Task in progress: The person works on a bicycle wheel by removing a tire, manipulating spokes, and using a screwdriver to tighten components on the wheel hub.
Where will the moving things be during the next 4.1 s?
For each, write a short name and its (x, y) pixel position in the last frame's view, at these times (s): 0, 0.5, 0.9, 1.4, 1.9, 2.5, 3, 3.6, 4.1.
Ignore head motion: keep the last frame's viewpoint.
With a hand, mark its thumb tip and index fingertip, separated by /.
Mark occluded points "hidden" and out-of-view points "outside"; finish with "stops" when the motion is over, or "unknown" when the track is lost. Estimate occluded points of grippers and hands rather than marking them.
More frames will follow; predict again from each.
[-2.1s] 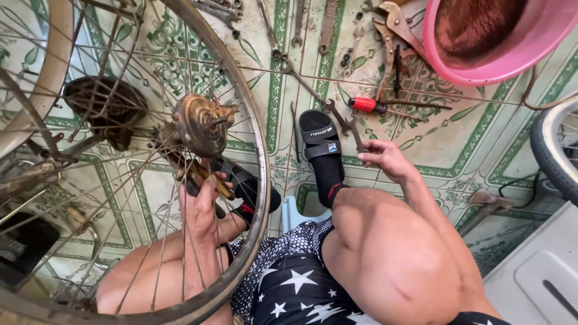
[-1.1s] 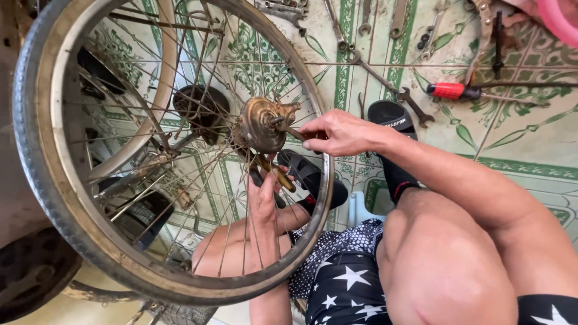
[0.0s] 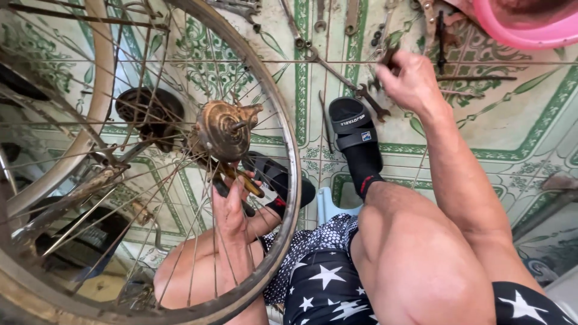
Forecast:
bicycle wheel with rusty drum hub: (210, 137) (209, 137) (207, 142) (216, 143) (217, 142) (218, 146) stops
pliers with yellow and black handles: (232, 179) (232, 179) (234, 182) (244, 184) stops
short dark open-end wrench: (385, 63) (393, 88) (398, 106) stops
slim steel combination wrench: (336, 74) (336, 74) (320, 70) (324, 69) (279, 134) (276, 154) (282, 159) (311, 92) (313, 76)
left hand: (241, 179)/(234, 163) (240, 179)/(231, 163) (240, 180)/(232, 165) (246, 181)/(239, 164) (249, 181)/(244, 167) (248, 183)/(244, 169) (249, 185)/(245, 171) stops
right hand: (376, 73)/(381, 68) (370, 98)/(379, 94) (336, 80)/(334, 71) (336, 81)/(339, 72) (290, 142)/(275, 128) (277, 166)/(266, 147) (279, 166)/(269, 149) (319, 99)/(317, 96) (317, 71)/(326, 64)

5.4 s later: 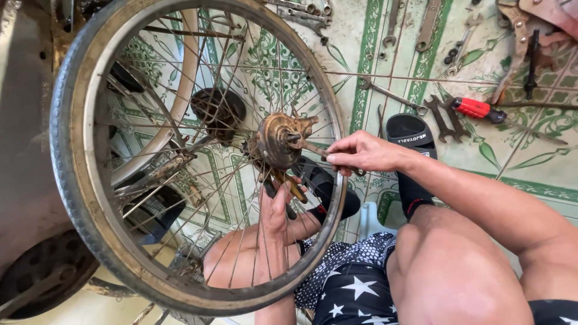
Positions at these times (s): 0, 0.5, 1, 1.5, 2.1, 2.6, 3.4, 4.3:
bicycle wheel with rusty drum hub: (264, 145) (267, 144) (268, 145) (280, 140) (278, 112) (293, 95) (287, 118) (263, 139)
pliers with yellow and black handles: (283, 185) (284, 185) (284, 184) (283, 183) (289, 149) (294, 153) (303, 159) (276, 175)
long rusty combination wrench: (321, 151) (331, 146) (322, 141) (316, 144) (308, 226) (280, 242) (279, 239) (288, 199)
left hand: (288, 183)/(290, 174) (289, 182)/(291, 173) (289, 184)/(292, 176) (296, 187)/(291, 171) (298, 155)/(295, 150) (320, 141)/(320, 146) (319, 167)/(319, 164) (295, 181)/(281, 171)
right hand: (331, 160)/(326, 164) (326, 157)/(328, 151) (330, 133)/(330, 132) (344, 103)/(349, 96) (353, 197)/(365, 183) (324, 207)/(326, 189) (325, 201)/(324, 173) (334, 168)/(324, 145)

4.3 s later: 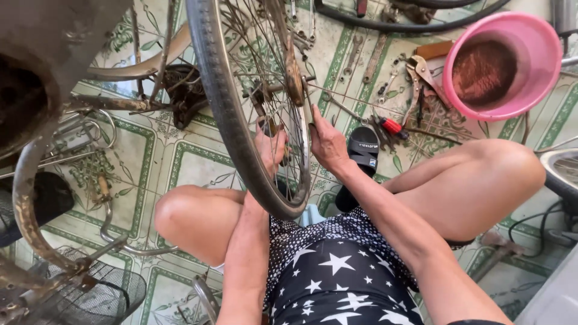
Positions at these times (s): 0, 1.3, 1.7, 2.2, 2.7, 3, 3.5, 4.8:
bicycle wheel with rusty drum hub: (274, 88) (276, 100) (271, 98) (284, 96) (285, 94) (285, 93) (276, 94) (272, 97)
pliers with yellow and black handles: (268, 125) (269, 137) (265, 135) (276, 132) (278, 131) (277, 128) (268, 129) (264, 134)
long rusty combination wrench: (310, 105) (315, 105) (319, 111) (326, 116) (321, 116) (319, 113) (310, 110) (315, 71)
left hand: (282, 133)/(274, 122) (284, 145)/(278, 133) (279, 142)/(275, 133) (287, 137)/(279, 127) (289, 136)/(282, 127) (287, 132)/(280, 123) (282, 137)/(275, 126) (279, 141)/(273, 130)
right hand: (313, 131)/(316, 106) (316, 109)/(313, 92) (322, 121)/(321, 119) (331, 134)/(330, 127) (319, 139)/(322, 119) (319, 135)/(321, 119) (315, 121)/(315, 113) (332, 56)/(323, 47)

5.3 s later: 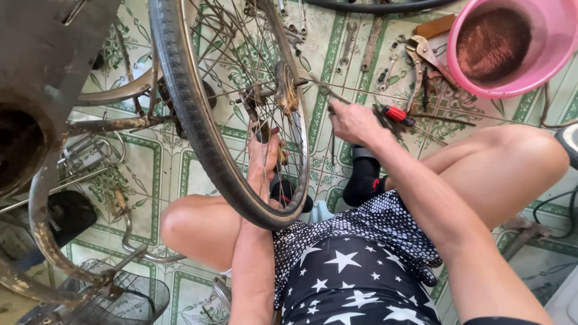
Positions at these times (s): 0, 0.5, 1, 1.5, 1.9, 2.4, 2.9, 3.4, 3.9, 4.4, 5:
bicycle wheel with rusty drum hub: (267, 92) (274, 89) (275, 90) (276, 85) (276, 88) (278, 85) (278, 86) (273, 87) (272, 86) (278, 89) (280, 95)
pliers with yellow and black handles: (262, 131) (269, 127) (270, 127) (270, 124) (270, 127) (272, 124) (272, 124) (266, 125) (266, 125) (272, 128) (281, 135)
long rusty combination wrench: (327, 99) (318, 105) (317, 105) (315, 103) (314, 102) (315, 99) (315, 97) (314, 85) (328, 98) (320, 108) (319, 110)
left hand: (278, 137)/(269, 125) (279, 134)/(274, 124) (283, 132)/(278, 123) (285, 131)/(277, 120) (284, 132)/(277, 122) (285, 131)/(274, 116) (285, 131)/(279, 121) (281, 132)/(277, 122) (280, 132)/(277, 123) (279, 135)/(274, 122) (291, 139)/(292, 132)
right hand: (335, 115)/(338, 110) (329, 133)/(331, 124) (331, 134)/(330, 124) (326, 132)/(326, 118) (322, 130)/(322, 107) (322, 120)/(323, 113) (320, 111)/(321, 103) (322, 89)/(320, 81) (330, 115)/(332, 109) (329, 134)/(330, 125) (328, 140)/(331, 132)

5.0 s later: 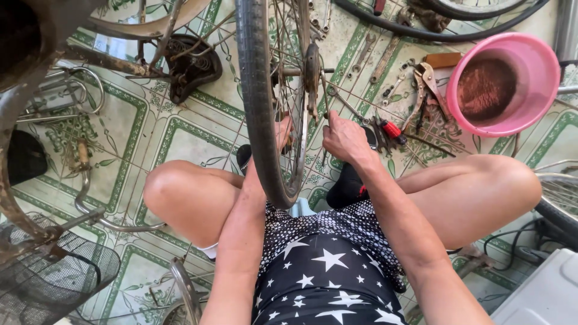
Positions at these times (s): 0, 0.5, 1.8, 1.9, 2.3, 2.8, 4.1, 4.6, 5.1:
bicycle wheel with rusty drum hub: (290, 72) (293, 74) (292, 75) (292, 75) (284, 73) (286, 70) (282, 69) (280, 65) (282, 64)
pliers with yellow and black handles: (281, 114) (284, 115) (278, 113) (278, 113) (272, 111) (272, 108) (267, 107) stops
left hand: (290, 120)/(292, 113) (292, 121)/(295, 119) (288, 121)/(286, 117) (287, 119)/(282, 112) (286, 119)/(273, 101) (286, 121)/(277, 103) (283, 118)/(277, 105) (282, 116)/(277, 103) (281, 115)/(276, 100)
right hand: (329, 129)/(332, 122) (326, 127)/(332, 119) (330, 80)/(329, 71) (329, 80)/(327, 69) (332, 111)/(334, 101) (328, 120)/(327, 110) (324, 109)/(324, 100) (318, 121)/(325, 90) (314, 116)/(322, 86)

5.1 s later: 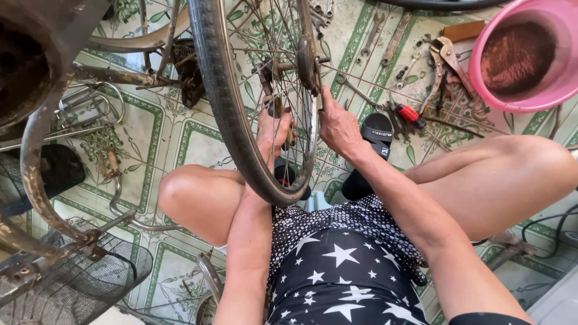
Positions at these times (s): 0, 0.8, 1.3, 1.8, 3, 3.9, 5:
long rusty combination wrench: (320, 85) (323, 79) (330, 72) (326, 67) (351, 109) (340, 115) (340, 115)
rusty locking pliers: (444, 60) (444, 60) (444, 60) (444, 60) (444, 60) (465, 36) (440, 61)
right hand: (323, 114)/(327, 82) (325, 96)/(327, 79) (333, 71)/(330, 67) (333, 66)/(329, 59) (344, 126)/(343, 134) (413, 66)/(432, 62) (436, 85)/(451, 78)

